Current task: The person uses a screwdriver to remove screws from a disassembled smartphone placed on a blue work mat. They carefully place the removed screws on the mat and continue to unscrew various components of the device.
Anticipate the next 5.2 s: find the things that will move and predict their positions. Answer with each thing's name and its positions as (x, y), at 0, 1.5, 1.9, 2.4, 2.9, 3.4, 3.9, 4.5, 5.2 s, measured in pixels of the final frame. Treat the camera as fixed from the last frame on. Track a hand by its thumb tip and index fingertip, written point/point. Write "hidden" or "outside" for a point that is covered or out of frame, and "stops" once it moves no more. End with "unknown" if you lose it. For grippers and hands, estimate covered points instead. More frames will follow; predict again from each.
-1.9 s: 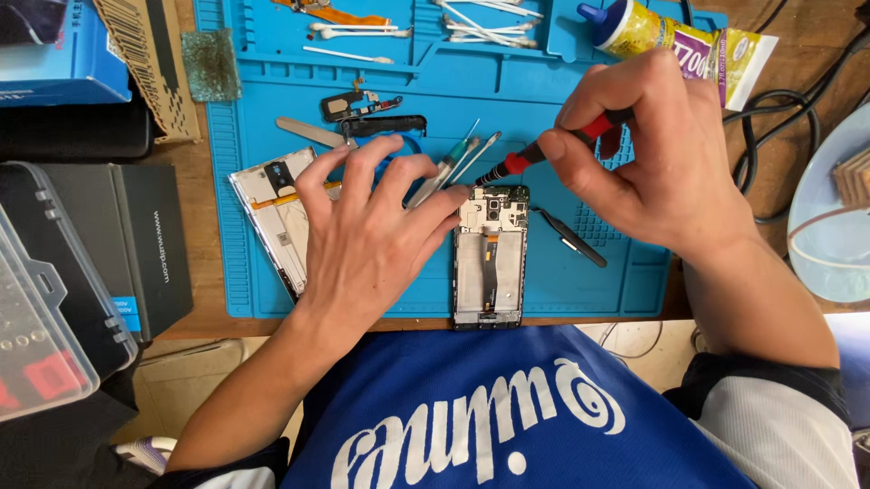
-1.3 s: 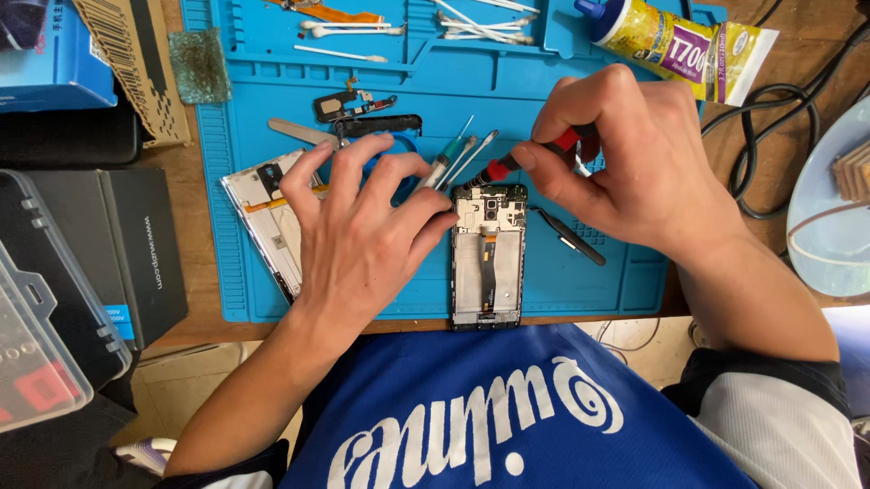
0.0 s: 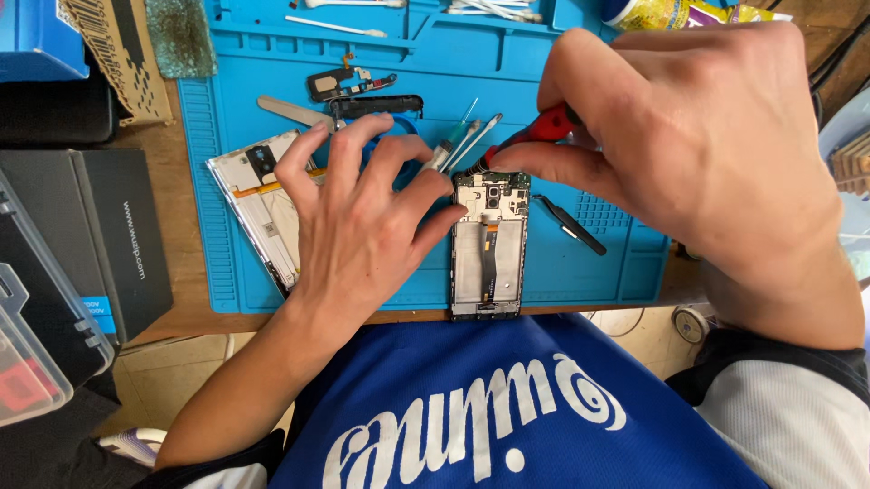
red and black screwdriver: (546, 129) (534, 142) (530, 148) (523, 161) (529, 172) stops
left hand: (457, 195)/(437, 192) (453, 195)/(436, 192) (461, 189)/(443, 177) (530, 172)/(480, 162) (497, 174)/(511, 158) (512, 187)/(519, 140) (519, 196)/(512, 153) (523, 189)/(492, 163) (506, 173)/(453, 179)
right hand: (484, 161)/(589, 96) (462, 177)/(559, 91) (460, 181)/(535, 92) (463, 194)/(529, 112) (516, 198)/(558, 155) (534, 192)/(570, 176) (535, 188)/(575, 172) (558, 186)/(576, 180) (553, 187)/(577, 172)

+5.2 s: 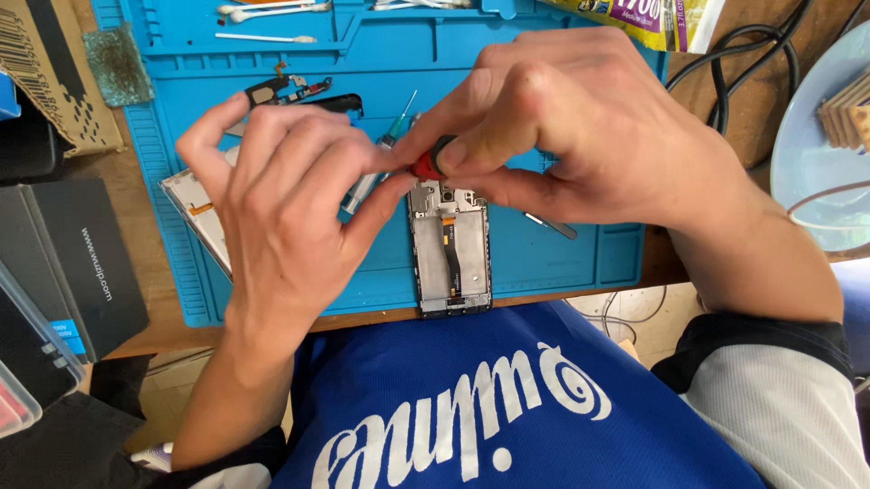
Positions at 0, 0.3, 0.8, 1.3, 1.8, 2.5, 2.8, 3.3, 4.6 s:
red and black screwdriver: (431, 163) (432, 169) (431, 155) (421, 173) (421, 168) (426, 152) (413, 173) (431, 164) (459, 151)
left hand: (423, 166)/(375, 178) (455, 249)/(431, 213) (444, 235)/(437, 206) (441, 234)/(435, 209) (439, 235)/(433, 209) stops
right hand: (447, 176)/(465, 157) (428, 195)/(460, 166) (441, 168)/(471, 136) (421, 180)/(429, 180) (416, 192)/(466, 155) (422, 177)/(461, 126) (428, 190)/(444, 159) (404, 191)/(455, 172) (444, 174)/(502, 123)

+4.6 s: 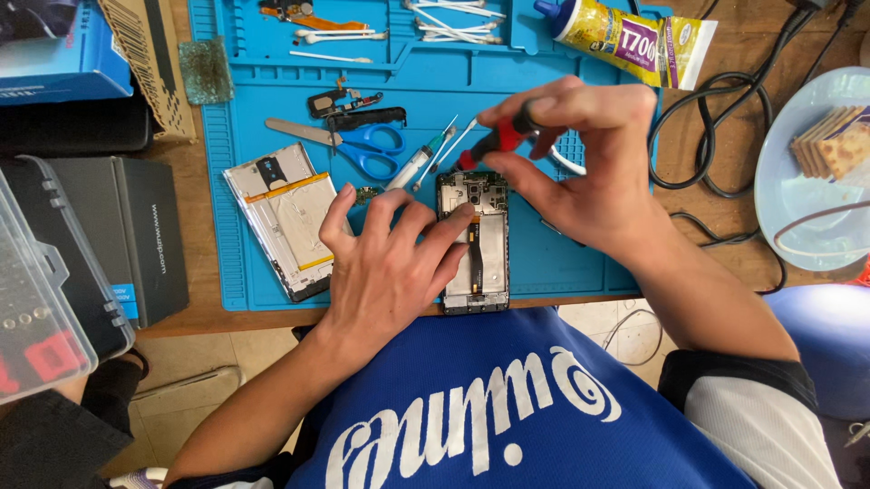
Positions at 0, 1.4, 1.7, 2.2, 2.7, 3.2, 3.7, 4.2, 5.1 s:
red and black screwdriver: (503, 139) (610, 231) (598, 256) (599, 251) (598, 247) (593, 247) (591, 247) (597, 231) (584, 228)
left hand: (462, 233)/(465, 207) (462, 216)/(475, 202) (463, 215)/(472, 202) (473, 215)/(477, 200) stops
right hand: (486, 162)/(543, 111) (624, 258)/(673, 248) (606, 275)/(644, 259) (609, 277)/(644, 260) (604, 271)/(641, 258) (596, 275)/(636, 258) (594, 276)/(630, 258) (603, 260)/(639, 245) (590, 260)/(620, 239)

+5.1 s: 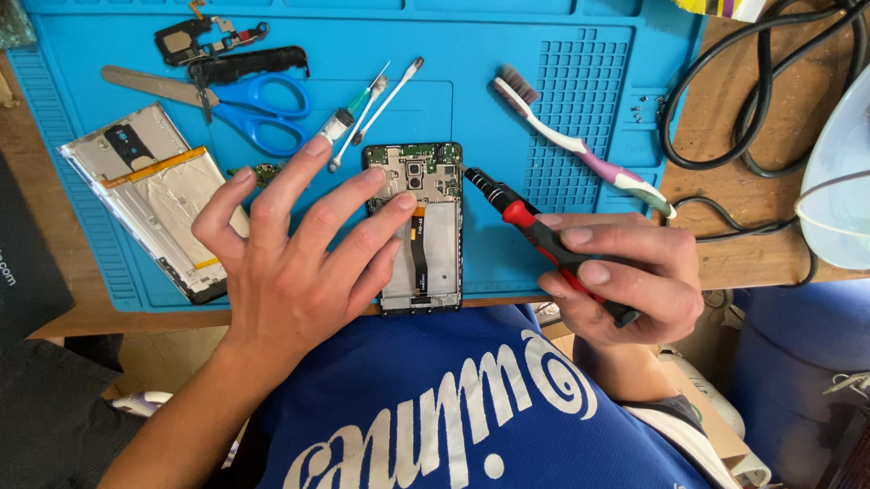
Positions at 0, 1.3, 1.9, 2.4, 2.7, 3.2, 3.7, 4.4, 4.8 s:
red and black screwdriver: (548, 243) (548, 251) (557, 233) (561, 221) (560, 213) (572, 215) (567, 217) (583, 214) (491, 221)
left hand: (396, 228)/(407, 196) (426, 240)/(434, 174) (432, 234)/(434, 176) (425, 238)/(434, 178) (425, 234)/(433, 176) (426, 235)/(436, 180) (430, 236)/(437, 184) (421, 244)/(426, 196) (392, 303)/(409, 297)
right hand: (553, 284)/(591, 271) (559, 293)/(605, 282) (577, 286)/(627, 266) (584, 266)/(634, 250) (584, 255)/(632, 241) (602, 251)/(654, 238) (592, 265)/(642, 246) (609, 251)/(647, 225) (494, 239)/(549, 260)

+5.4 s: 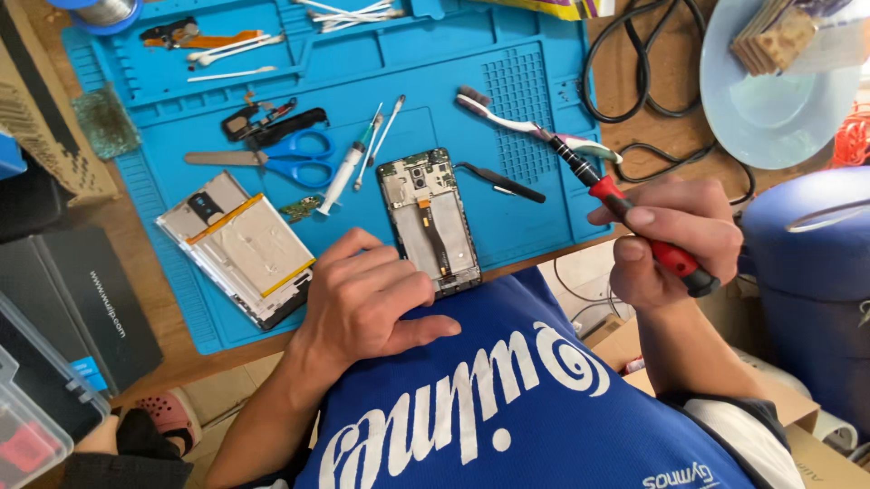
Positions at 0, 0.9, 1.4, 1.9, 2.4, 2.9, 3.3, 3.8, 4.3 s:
red and black screwdriver: (625, 212) (593, 159) (527, 135) (490, 121) (512, 136) (504, 150) (501, 148) (496, 139) (514, 132)
left hand: (461, 327)/(406, 310) (431, 319)/(379, 333) unknown
right hand: (633, 245)/(638, 220) (583, 204)/(586, 193) unknown

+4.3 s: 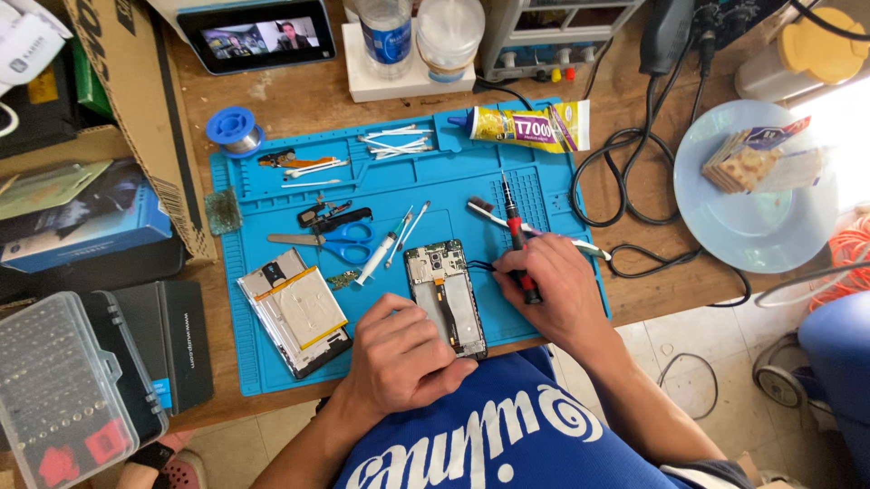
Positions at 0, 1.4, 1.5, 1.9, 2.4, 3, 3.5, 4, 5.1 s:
red and black screwdriver: (518, 242) (457, 281) (464, 281) (443, 259) (446, 262) (452, 265) (454, 269) (453, 270) (428, 284)
black curved tweezers: (489, 268) (509, 279) (508, 285) (504, 265) (609, 217) (595, 208) (588, 208) (591, 213) (505, 277)
left hand: (479, 362)/(437, 367) (486, 281)/(485, 277) (502, 291)/(497, 283) (487, 272)/(480, 272) (485, 274)/(479, 274) (488, 277)/(483, 277) (488, 280)/(485, 280) (487, 280)/(484, 280) (474, 287)/(467, 285)
right hand: (500, 271)/(504, 270) (513, 295)/(538, 280) (513, 300)/(533, 282) (507, 276)/(508, 252) (616, 211)/(620, 212) (602, 200)/(597, 197) (598, 200)/(597, 199) (598, 208)/(599, 202) (516, 276)/(512, 267)

